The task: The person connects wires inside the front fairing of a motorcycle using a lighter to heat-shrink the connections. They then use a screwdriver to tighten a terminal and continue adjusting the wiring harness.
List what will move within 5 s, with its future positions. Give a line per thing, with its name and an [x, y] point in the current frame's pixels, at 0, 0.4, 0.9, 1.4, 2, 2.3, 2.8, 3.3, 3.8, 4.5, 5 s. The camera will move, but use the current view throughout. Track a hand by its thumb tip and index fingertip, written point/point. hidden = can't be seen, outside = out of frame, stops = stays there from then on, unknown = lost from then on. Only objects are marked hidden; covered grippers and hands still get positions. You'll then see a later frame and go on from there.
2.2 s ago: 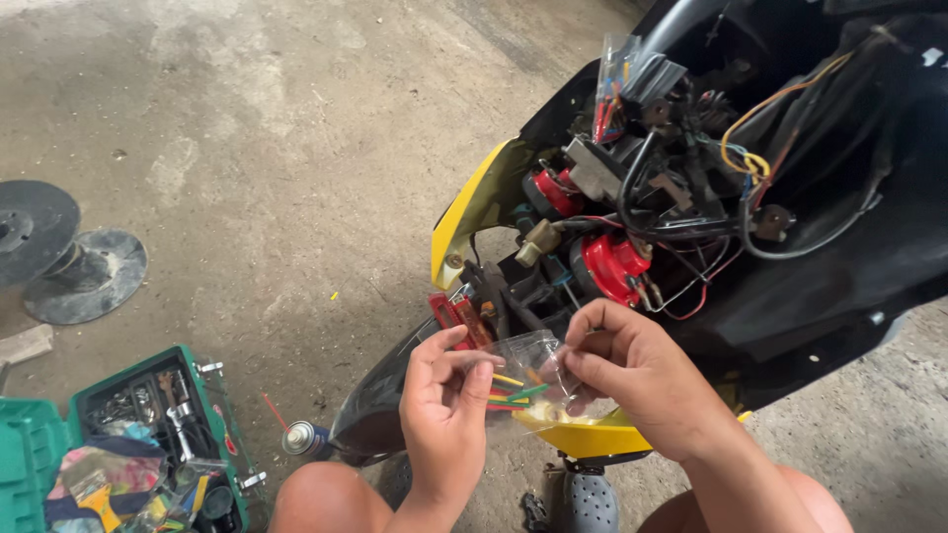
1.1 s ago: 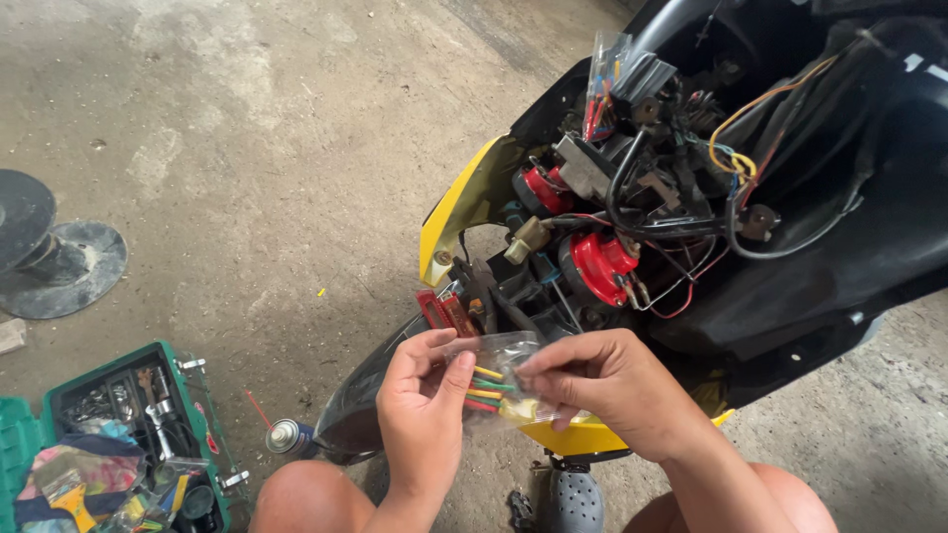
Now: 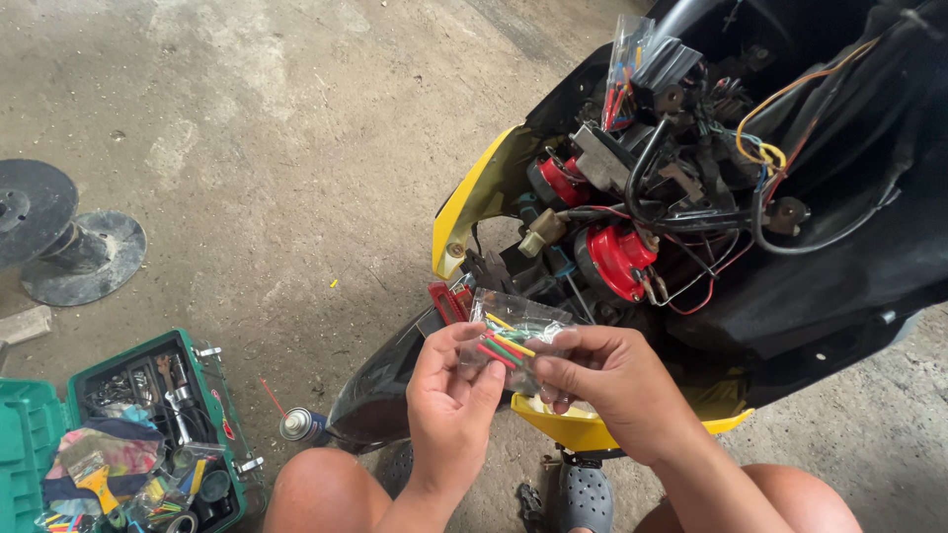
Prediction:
clear plastic bag of coloured heat-shrink tubes: [514, 339] [509, 341] [503, 341] [509, 347] [487, 337] [483, 318] [493, 309] [458, 293] [493, 253] [518, 263] [547, 267]
red heat-shrink tube: hidden hidden [503, 358] [508, 359] [581, 320] [614, 318] [622, 327] [610, 345] [610, 342] [612, 339] [617, 326]
left hand: [497, 366]/[480, 328] [499, 370]/[493, 347] [497, 365]/[488, 352] [510, 368]/[477, 316] [488, 358]/[428, 303] [471, 331]/[448, 300] [480, 308]/[461, 296] [434, 292]/[434, 281] [496, 267]/[466, 234] [546, 290]/[478, 206] [600, 304]/[568, 261]
right hand: [541, 365]/[530, 358] [551, 353]/[531, 359] [532, 373]/[520, 355] [535, 368]/[531, 358] [605, 324]/[604, 323] [642, 316]/[651, 314] [649, 322]/[661, 321] [628, 324]/[626, 325] [628, 322]/[627, 323] [630, 317]/[626, 321] [642, 306]/[637, 309]

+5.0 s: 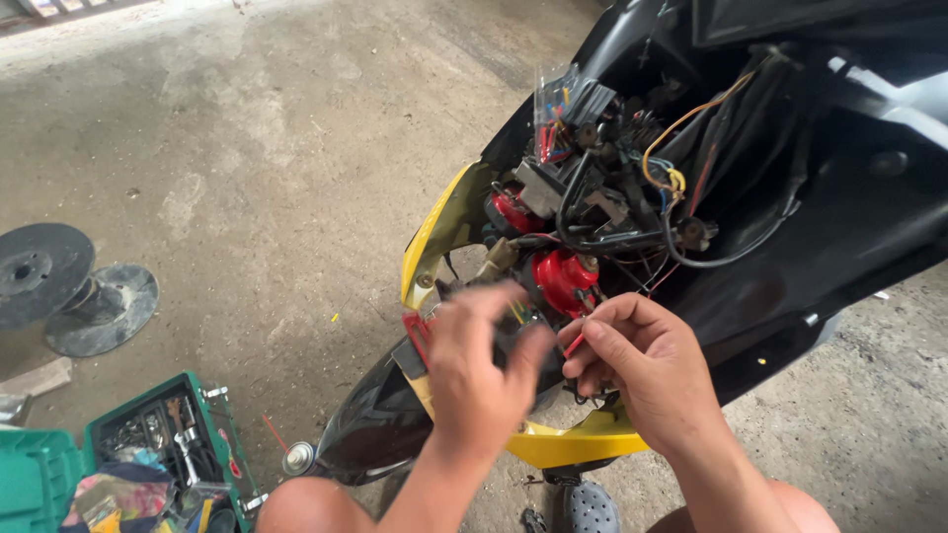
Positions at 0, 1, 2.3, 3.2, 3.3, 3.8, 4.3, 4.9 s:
red heat-shrink tube: [575, 343] [756, 152] [722, 146] [686, 169] [688, 162] [717, 161] [716, 157] [715, 152]
orange wire: [680, 121] [680, 121] [674, 92] stops
left hand: [548, 325]/[513, 289] [679, 181]/[659, 167] [677, 152]/[678, 131] [674, 148]/[671, 129] [671, 147]/[669, 131] [666, 143]/[660, 135] stops
right hand: [595, 324]/[592, 327] [773, 144]/[783, 116] [747, 141]/[754, 128] [693, 159]/[706, 144] [691, 150]/[704, 141] [698, 162]/[722, 130] [698, 151]/[709, 143] [732, 142]/[742, 137]

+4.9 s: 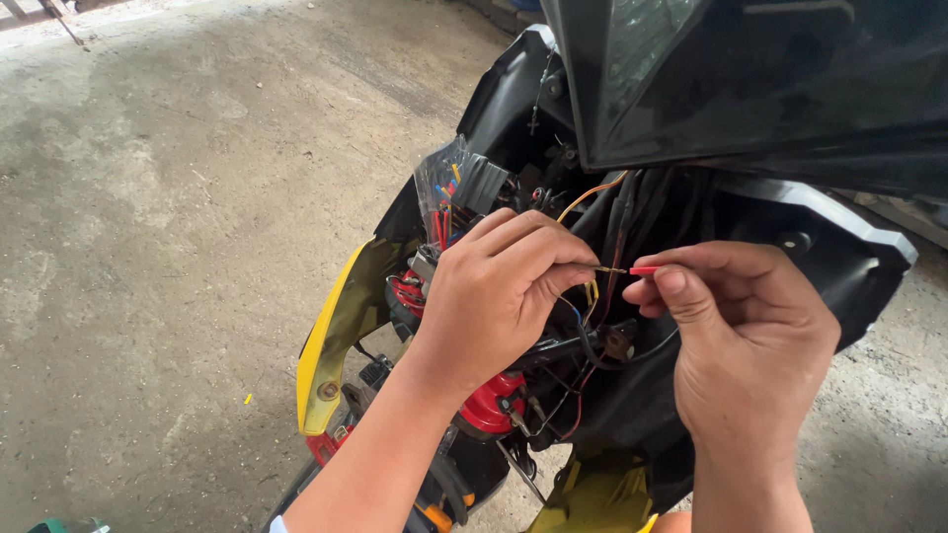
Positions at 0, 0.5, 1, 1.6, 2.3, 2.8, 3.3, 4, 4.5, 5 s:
red heat-shrink tube: [647, 271] [642, 272] [632, 272] [638, 273] [612, 276] [615, 284] [618, 288] [599, 273] [594, 266] [582, 254]
orange wire: [582, 197] [581, 197] [580, 197] [578, 197] [594, 195] [596, 202] [605, 202] [595, 196] stops
left hand: [594, 267]/[580, 258] [592, 266]/[581, 259] [592, 273]/[585, 258] [588, 272]/[581, 253] [572, 266]/[599, 217] [564, 249]/[577, 238] [560, 265]/[574, 261] [598, 282]/[597, 255] [575, 253]/[577, 244] [573, 241]/[581, 237]
right hand: [666, 262]/[676, 254] [662, 264]/[671, 252] [631, 273]/[644, 256] [639, 277]/[638, 257] [609, 282]/[623, 262] [607, 284]/[620, 269] [598, 285]/[611, 265] [612, 284]/[630, 271] [605, 307]/[649, 261] [589, 303]/[602, 290]

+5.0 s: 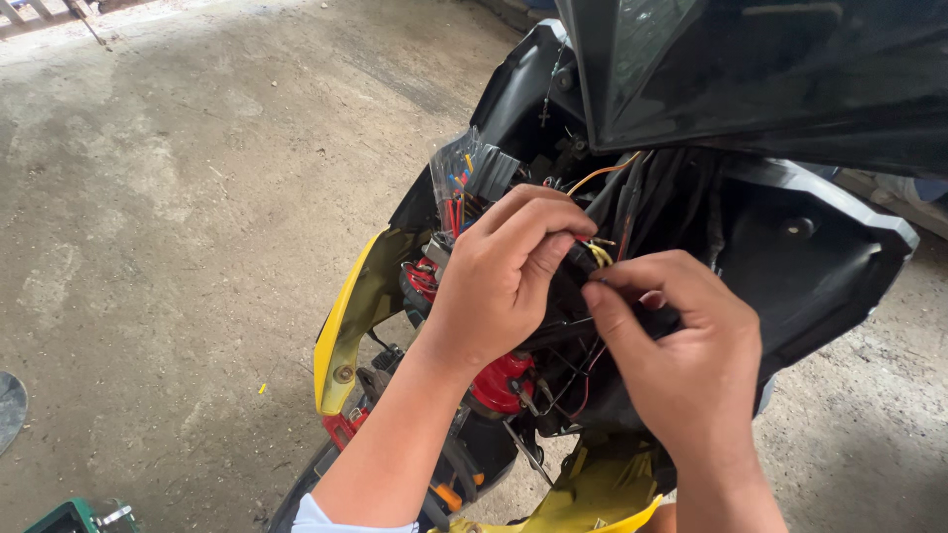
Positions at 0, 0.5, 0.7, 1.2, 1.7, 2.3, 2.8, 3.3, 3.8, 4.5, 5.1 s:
orange wire: [590, 176] [599, 179] [600, 179] [603, 179] [609, 179] [605, 186] [612, 191] [602, 182] [616, 192] stops
left hand: [575, 227]/[582, 223] [576, 243]/[584, 241] [581, 250]/[587, 243] [579, 250]/[589, 241] [598, 259]/[591, 204] [588, 261]/[585, 248] [569, 245]/[563, 241] [579, 247]/[569, 241] [574, 245]/[557, 244] [553, 244]/[546, 216] [546, 259]/[562, 243]
right hand: [592, 290]/[605, 276] [602, 275]/[616, 261] [600, 277]/[616, 260] [605, 273]/[616, 255] [607, 263]/[613, 253] [593, 262]/[603, 250] [582, 266]/[586, 246] [578, 266]/[582, 251] [569, 261]/[580, 247] [573, 267]/[582, 251] [576, 265]/[585, 254]

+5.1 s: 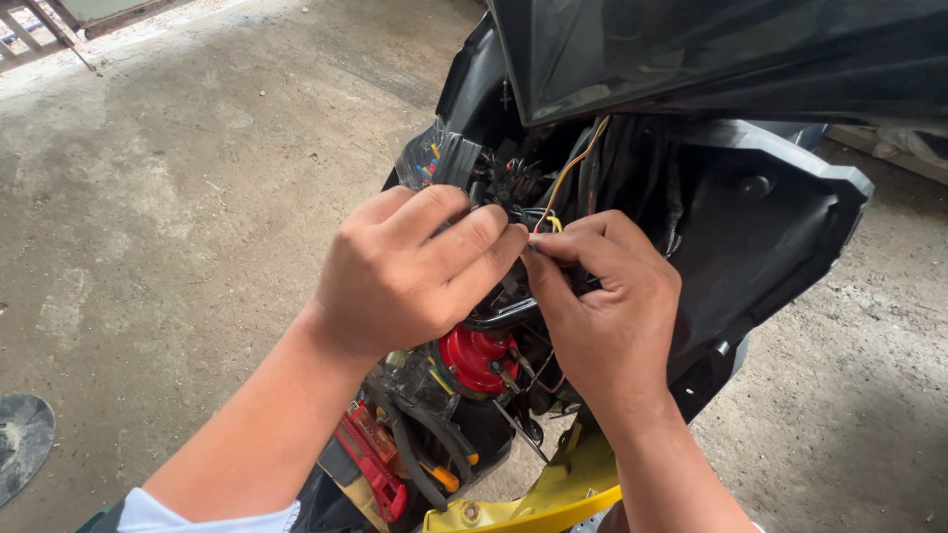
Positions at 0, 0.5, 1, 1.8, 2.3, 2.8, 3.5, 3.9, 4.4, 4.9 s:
red heat-shrink tube: [535, 232] [533, 230] [537, 234] [535, 236] [534, 232] [536, 234] [533, 235] [534, 235] [512, 226] [516, 226]
orange wire: [563, 173] [561, 170] [564, 173] [561, 174] [560, 173] [562, 172] [560, 173] [562, 173] [546, 164] [544, 164]
left hand: [496, 248]/[509, 230] [510, 237]/[502, 240] [508, 258]/[527, 242] [515, 253]/[503, 244] [492, 222]/[512, 215] [507, 249]/[511, 231] [503, 272]/[501, 234] [494, 262]/[503, 243] [504, 250]/[484, 256] [518, 252]/[534, 260]
right hand: [532, 250]/[538, 239] [529, 256]/[532, 237] [533, 252]/[543, 239] [529, 261]/[535, 245] [536, 256]/[540, 242] [529, 258]/[537, 244] [529, 258]/[533, 242] [529, 262]/[533, 247] [527, 272]/[530, 244] [544, 262]/[542, 252]

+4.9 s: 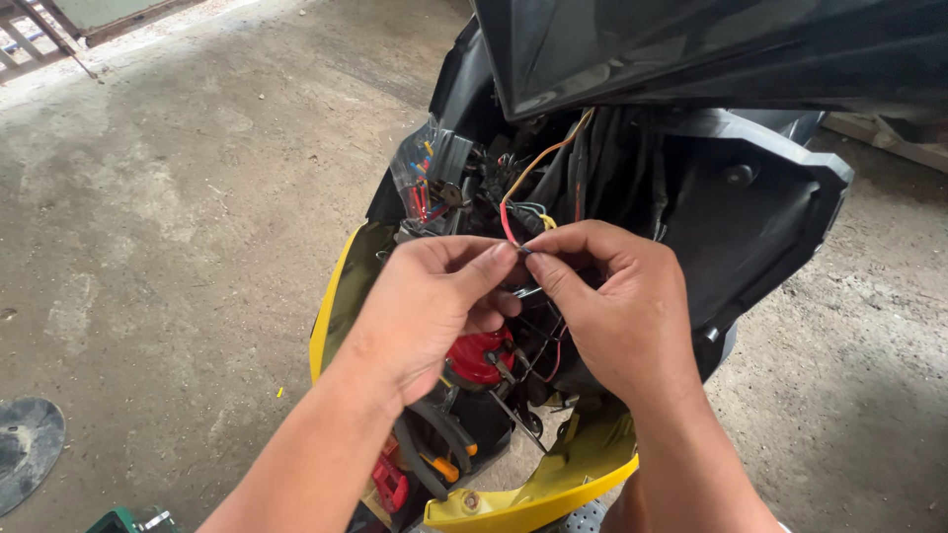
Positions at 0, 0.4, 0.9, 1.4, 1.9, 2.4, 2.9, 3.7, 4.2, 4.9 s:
left hand: [509, 251]/[526, 259] [522, 248]/[520, 237] [513, 238]/[517, 229] [515, 235]/[516, 228] [514, 227]/[521, 228] [505, 227]/[509, 229] [511, 230]/[513, 225] [503, 225]/[516, 219] [524, 231]/[532, 233] [522, 218]/[526, 217]
right hand: [536, 261]/[533, 250] [538, 269]/[537, 252] [538, 263]/[536, 258] [538, 265]/[541, 257] [540, 261]/[546, 255] [533, 263]/[536, 253] [525, 272]/[538, 245] [536, 262]/[539, 247] [538, 262]/[543, 250] [543, 263]/[559, 241]

